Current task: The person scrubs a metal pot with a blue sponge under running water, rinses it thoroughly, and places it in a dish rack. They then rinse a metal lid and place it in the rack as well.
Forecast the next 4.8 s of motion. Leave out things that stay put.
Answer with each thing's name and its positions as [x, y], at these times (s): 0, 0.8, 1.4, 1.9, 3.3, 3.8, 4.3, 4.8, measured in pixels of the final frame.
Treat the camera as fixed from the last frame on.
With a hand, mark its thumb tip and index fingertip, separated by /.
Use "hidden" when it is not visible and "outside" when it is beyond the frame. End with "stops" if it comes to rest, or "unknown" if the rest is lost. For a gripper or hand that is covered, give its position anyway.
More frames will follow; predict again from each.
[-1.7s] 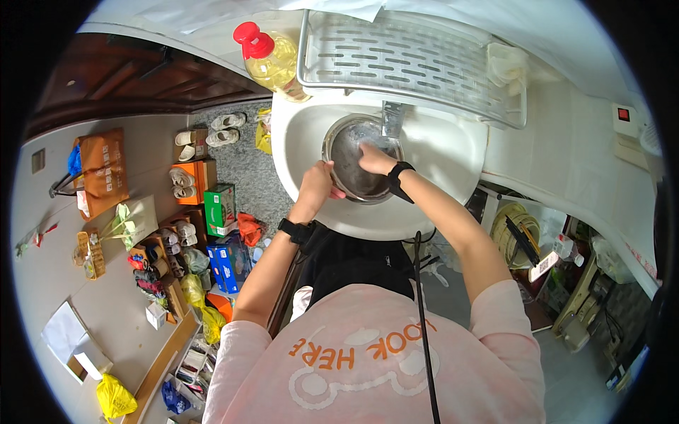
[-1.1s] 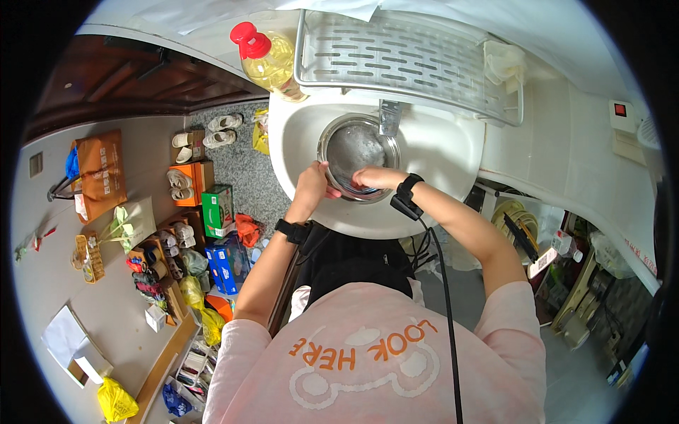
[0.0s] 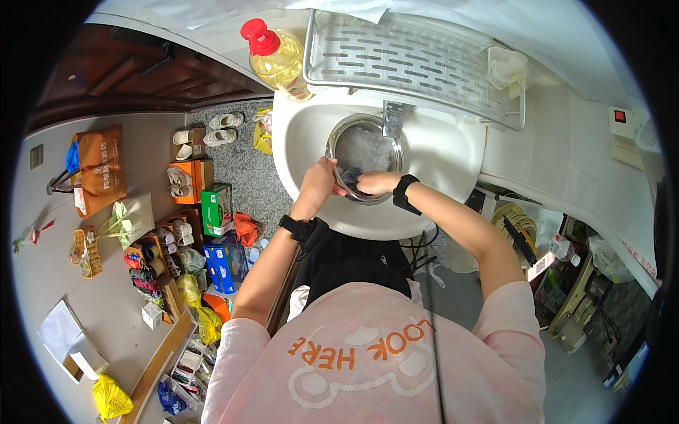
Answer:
blue patterned sponge cloth: [353, 177] [348, 173] [356, 136] [367, 179] [348, 178] [370, 131] [362, 189] [364, 140]
right hand: [363, 186]/[364, 190] [359, 189]/[350, 187] [353, 157]/[350, 138] [372, 174]/[373, 174] [351, 178]/[347, 184] [386, 156]/[374, 146] [364, 188]/[365, 195] [360, 157]/[359, 146]

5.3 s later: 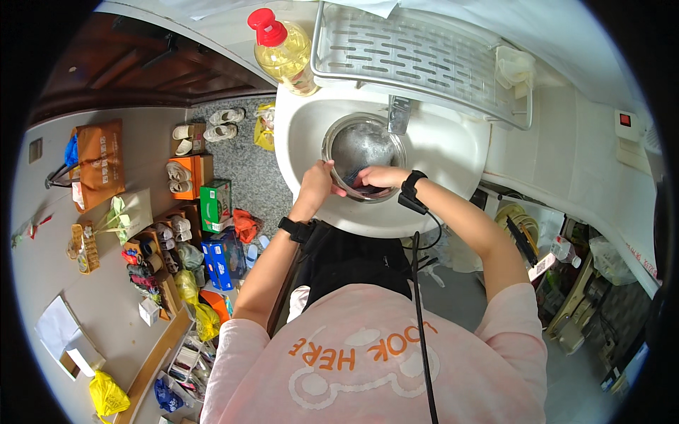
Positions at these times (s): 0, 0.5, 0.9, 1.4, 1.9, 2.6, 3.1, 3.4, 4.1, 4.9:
stainless steel pot: [364, 157] [373, 156] [367, 157] [343, 154] [340, 156] [335, 157] [334, 158] [335, 158] [337, 157] [343, 157]
blue patterned sponge cloth: [359, 183] [363, 172] [381, 143] [377, 134] [378, 127] [385, 134] [383, 136] [386, 141] [383, 131] [397, 142]
left hand: [332, 160]/[331, 173] [346, 155]/[344, 169] [348, 151]/[345, 165] [329, 146]/[329, 161] [326, 151]/[326, 163] [322, 150]/[324, 165] [323, 152]/[322, 166] [324, 152]/[323, 165] [324, 151]/[325, 164] [340, 146]/[336, 164]
right hand: [365, 185]/[352, 184] [373, 190]/[369, 160] [377, 150]/[371, 149] [372, 128]/[369, 131] [369, 128]/[367, 128] [369, 126]/[375, 132] [370, 111]/[375, 130] [371, 113]/[383, 132] [373, 112]/[377, 128] [385, 138]/[392, 146]

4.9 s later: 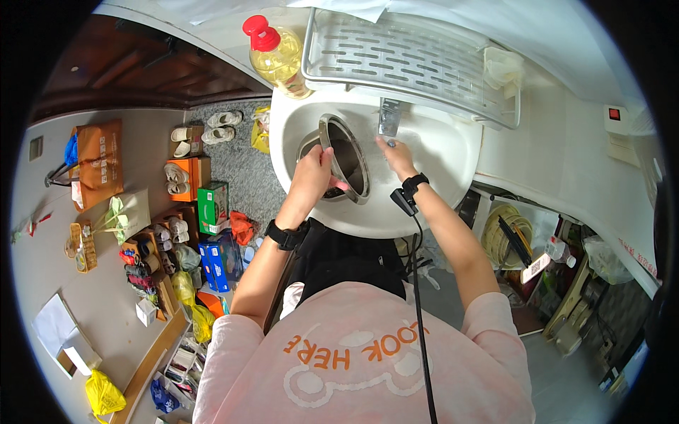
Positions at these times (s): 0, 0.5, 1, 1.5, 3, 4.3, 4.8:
stainless steel pot: [335, 158] [343, 161] [360, 159] [370, 160] [390, 174] [342, 149] [376, 168]
blue patterned sponge cloth: [390, 144] [406, 160] [444, 129] [457, 122] stops
left hand: [332, 148]/[329, 165] [329, 164]/[310, 172] [326, 162]/[323, 167] [335, 165]/[333, 165] [353, 156]/[345, 166] [310, 172]/[303, 172] [340, 153]/[337, 147]
right hand: [378, 141]/[386, 148] [397, 150]/[402, 151] [456, 132]/[460, 131] [460, 121]/[466, 126] [429, 170]/[430, 173] [374, 138]/[377, 133] [406, 163]/[405, 161]

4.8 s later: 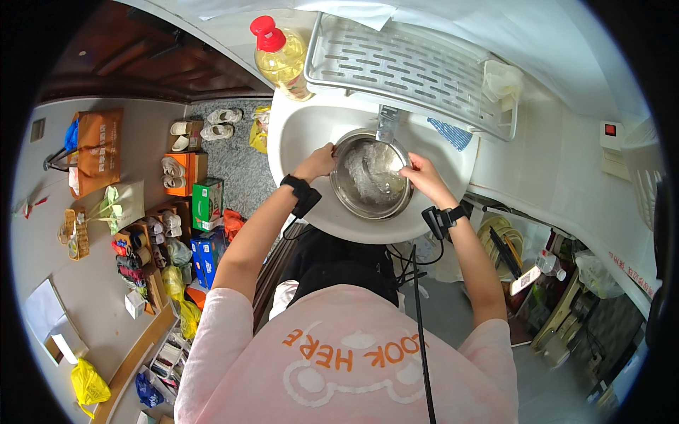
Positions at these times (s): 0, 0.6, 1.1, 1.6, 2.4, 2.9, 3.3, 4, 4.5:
stainless steel pot: [371, 174] [404, 179] [401, 166] [399, 162] [374, 176] [349, 168] [350, 164] [370, 162] [373, 162]
left hand: [337, 157]/[334, 151] [388, 142]/[391, 136] [371, 164]/[370, 165] [376, 177]/[372, 179] [355, 146]/[344, 143] [349, 176]/[345, 167] [341, 202]/[351, 197] [332, 194]/[336, 186] [317, 149]/[322, 145]
right hand: [401, 171]/[400, 169] [413, 185]/[429, 192] [413, 187]/[421, 193] [413, 190]/[415, 189] [412, 169]/[416, 175] [391, 157]/[386, 163] [391, 166]/[384, 166] [407, 173]/[405, 159] [410, 168]/[408, 152]

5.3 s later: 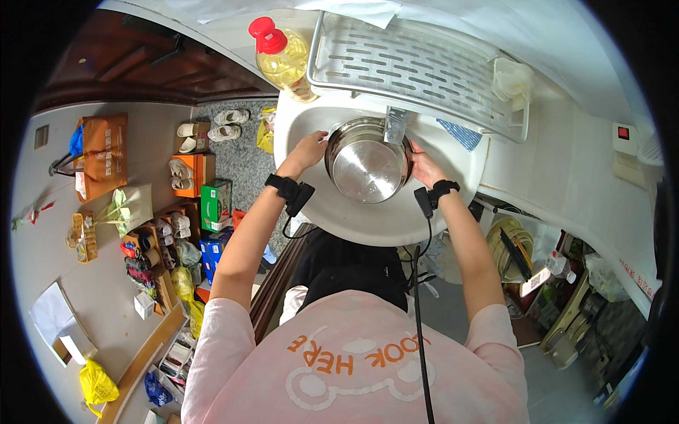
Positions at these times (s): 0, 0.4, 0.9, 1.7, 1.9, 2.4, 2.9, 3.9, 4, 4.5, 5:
stainless steel pot: [368, 160] [365, 160] [367, 162] [357, 162] [357, 160] [362, 168] [391, 168] [411, 167] stops
left hand: [325, 141]/[326, 134] [326, 137]/[328, 136] [329, 143]/[327, 144] [330, 154]/[327, 160] [328, 156]/[323, 159] [340, 141]/[343, 132] [382, 128]/[383, 130] [399, 136]/[404, 133] [391, 139]/[398, 144] [393, 138]/[397, 144] [390, 132]/[395, 145]
right hand: [406, 154]/[402, 138] [400, 142]/[395, 132] [396, 135]/[389, 135] [381, 143]/[374, 135] [384, 135]/[376, 142] [392, 135]/[389, 144] [426, 141]/[419, 145] [436, 173]/[427, 180] [439, 175]/[430, 183] stops

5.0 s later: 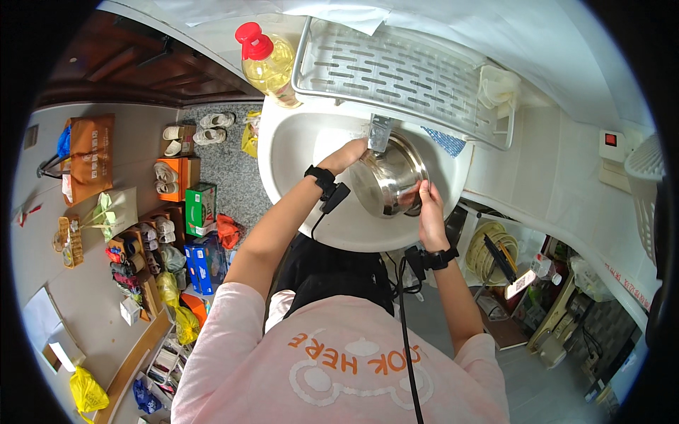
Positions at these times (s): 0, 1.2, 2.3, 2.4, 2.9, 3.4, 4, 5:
stainless steel pot: [390, 175] [347, 167] [350, 169] [353, 174] [351, 168] [334, 171] [339, 167] [343, 178]
left hand: [374, 138]/[379, 152] [327, 139]/[324, 148] [332, 165]/[330, 166] [336, 167]/[334, 167] [328, 167]/[327, 167] [288, 173]/[300, 169] [300, 190]/[317, 180] [299, 160]/[306, 163]
right hand: [426, 181]/[414, 188] [370, 139]/[370, 152] [369, 140]/[357, 144] [374, 141]/[365, 154] [368, 133]/[357, 134] [373, 142]/[361, 150] [375, 139]/[361, 149] [375, 152]/[369, 143]

